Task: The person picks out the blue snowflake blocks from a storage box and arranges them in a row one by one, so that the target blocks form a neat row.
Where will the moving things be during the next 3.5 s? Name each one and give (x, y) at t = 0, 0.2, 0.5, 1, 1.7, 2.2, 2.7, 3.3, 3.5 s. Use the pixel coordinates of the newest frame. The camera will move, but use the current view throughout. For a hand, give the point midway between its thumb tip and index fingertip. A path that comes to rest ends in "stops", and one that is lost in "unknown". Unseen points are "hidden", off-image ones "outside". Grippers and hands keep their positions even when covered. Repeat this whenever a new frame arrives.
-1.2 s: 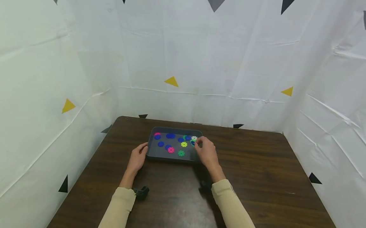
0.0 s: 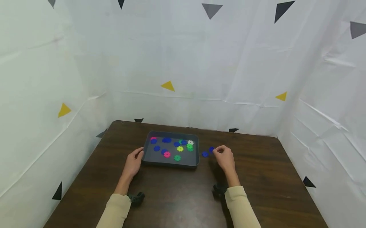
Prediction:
right hand: (215, 149) (216, 149) (216, 151) (215, 152) (215, 153) (216, 152) (215, 149) (196, 141) (188, 140)

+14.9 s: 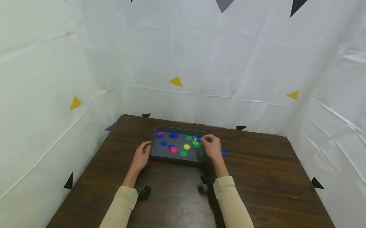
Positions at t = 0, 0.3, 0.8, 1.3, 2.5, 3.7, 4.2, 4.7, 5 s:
blue snowflake block: (198, 139) (203, 138) (216, 139) (227, 146) (230, 154) stops
right hand: (202, 137) (207, 138) (219, 139) (229, 145) (233, 155) (232, 153) (229, 149) (219, 142) (207, 139)

